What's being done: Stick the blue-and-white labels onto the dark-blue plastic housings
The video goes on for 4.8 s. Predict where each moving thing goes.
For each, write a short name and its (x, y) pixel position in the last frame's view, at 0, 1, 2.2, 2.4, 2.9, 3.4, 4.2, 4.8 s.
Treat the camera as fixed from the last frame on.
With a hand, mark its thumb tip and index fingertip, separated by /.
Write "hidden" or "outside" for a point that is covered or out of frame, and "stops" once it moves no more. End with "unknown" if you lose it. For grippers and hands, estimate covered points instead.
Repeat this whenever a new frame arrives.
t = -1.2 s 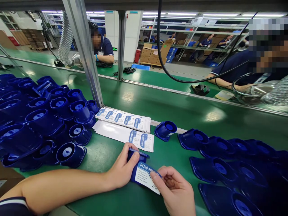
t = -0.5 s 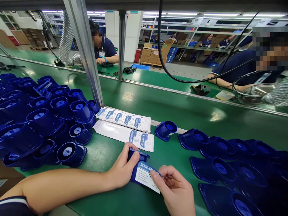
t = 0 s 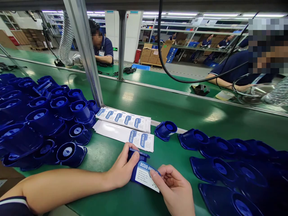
dark-blue plastic housing: (138, 164) (139, 166) (146, 172) (146, 172) (146, 172) (147, 173) (145, 156) (145, 165)
blue-and-white label: (148, 176) (148, 176) (150, 179) (150, 181) (149, 180) (149, 180) (152, 158) (148, 165)
left hand: (137, 151)/(137, 153) (137, 152)/(137, 152) (140, 159)/(141, 156) (142, 164)/(142, 158) (137, 159)/(140, 156) (138, 159)/(141, 157) (141, 161)/(133, 152) (140, 173)/(142, 154)
right hand: (152, 169)/(158, 179) (152, 169)/(153, 158) (138, 183)/(148, 159) (139, 180)/(150, 164) (141, 174)/(148, 162) (139, 184)/(149, 166) (148, 173)/(149, 153) (146, 176)/(147, 155)

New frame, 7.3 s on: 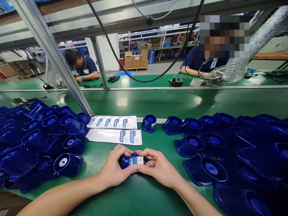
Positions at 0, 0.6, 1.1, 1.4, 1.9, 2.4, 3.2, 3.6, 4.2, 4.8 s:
dark-blue plastic housing: (133, 161) (134, 166) (133, 163) (133, 164) (134, 164) (132, 165) (133, 166) (133, 167) (133, 168) (140, 156)
blue-and-white label: (136, 161) (136, 169) (134, 165) (134, 166) (135, 166) (134, 168) (136, 168) (134, 174) (135, 172) (141, 160)
left hand: (137, 166)/(129, 158) (134, 155)/(131, 154) (128, 150)/(131, 151) (128, 152)/(131, 151) (124, 151)/(130, 150) (125, 157)/(129, 148) (126, 161)/(129, 148) (127, 163)/(131, 151) (128, 161)/(130, 148) (117, 155)/(123, 139)
right hand: (136, 166)/(140, 160) (135, 160)/(138, 164) (129, 180)/(128, 154) (130, 174)/(126, 156) (129, 170)/(128, 153) (127, 174)/(125, 162) (130, 172)/(129, 156) (129, 166)/(127, 159) (138, 167)/(132, 158) (146, 150)/(133, 148)

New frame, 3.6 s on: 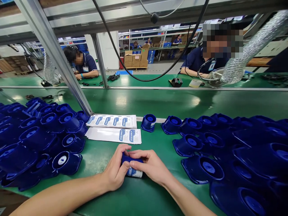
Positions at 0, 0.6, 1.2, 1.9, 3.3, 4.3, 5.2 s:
dark-blue plastic housing: (132, 166) (133, 166) (140, 154) (133, 156) (129, 156) (140, 148) (151, 135)
blue-and-white label: (134, 172) (135, 176) (137, 166) (125, 168) (122, 164) (137, 152) (137, 138)
left hand: (127, 162)/(131, 149) (128, 159)/(130, 147) (117, 154)/(123, 137) (123, 153)/(122, 139) (129, 154)/(127, 139) (134, 174)/(126, 135) (113, 140)/(115, 127)
right hand: (129, 164)/(127, 158) (138, 165)/(132, 157) (146, 149)/(133, 147) (139, 154)/(134, 140) (132, 154)/(132, 142) (146, 142)/(140, 141) (142, 148)/(141, 149)

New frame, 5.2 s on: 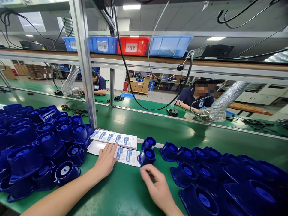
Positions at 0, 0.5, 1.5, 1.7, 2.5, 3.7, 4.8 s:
dark-blue plastic housing: (169, 151) (169, 151) (169, 151) (169, 151) (132, 169) (123, 175) (123, 176)
blue-and-white label: (132, 157) (132, 157) (148, 169) (171, 137) (120, 184) hidden (132, 181)
left hand: (114, 157)/(118, 144) (114, 162)/(117, 147) (114, 159)/(121, 148) (114, 156)/(121, 147) (120, 158)/(135, 171) (117, 155)/(124, 158) (120, 157)/(121, 162)
right hand: (143, 169)/(142, 170) (140, 167)/(138, 164) (148, 169)/(144, 164) (167, 158)/(170, 144) (136, 195)/(128, 190) (130, 191)/(142, 162) (137, 181)/(138, 183)

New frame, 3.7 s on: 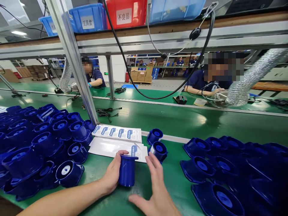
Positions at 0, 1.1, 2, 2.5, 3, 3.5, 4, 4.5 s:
left hand: (119, 151)/(127, 154) (122, 154)/(124, 158) stops
right hand: (135, 188)/(146, 158) (141, 178)/(143, 180) stops

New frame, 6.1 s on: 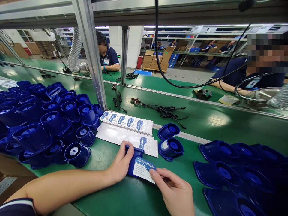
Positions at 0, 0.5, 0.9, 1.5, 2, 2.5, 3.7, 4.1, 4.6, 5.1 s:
dark-blue plastic housing: (135, 163) (135, 162) (136, 161) (144, 169) (144, 169) (145, 171) (142, 161) (144, 166) (143, 170) (143, 170)
blue-and-white label: (145, 170) (145, 169) (144, 168) (149, 180) (147, 178) (148, 181) (145, 160) (147, 168) (147, 174) (147, 173)
left hand: (132, 145)/(133, 149) (132, 145)/(133, 149) (132, 146)/(133, 147) (139, 160)/(140, 155) (139, 158)/(140, 154) (139, 160)/(141, 156) (140, 173)/(141, 144) (141, 175)/(143, 157) (144, 182)/(142, 162) (147, 183)/(142, 165)
right hand: (151, 171)/(152, 172) (150, 171)/(151, 172) (153, 170)/(153, 164) (143, 172)/(147, 156) (137, 180)/(147, 157) (143, 172)/(149, 163) (146, 175)/(150, 154) (145, 176)/(148, 159) (144, 181)/(148, 165) (145, 181)/(149, 168)

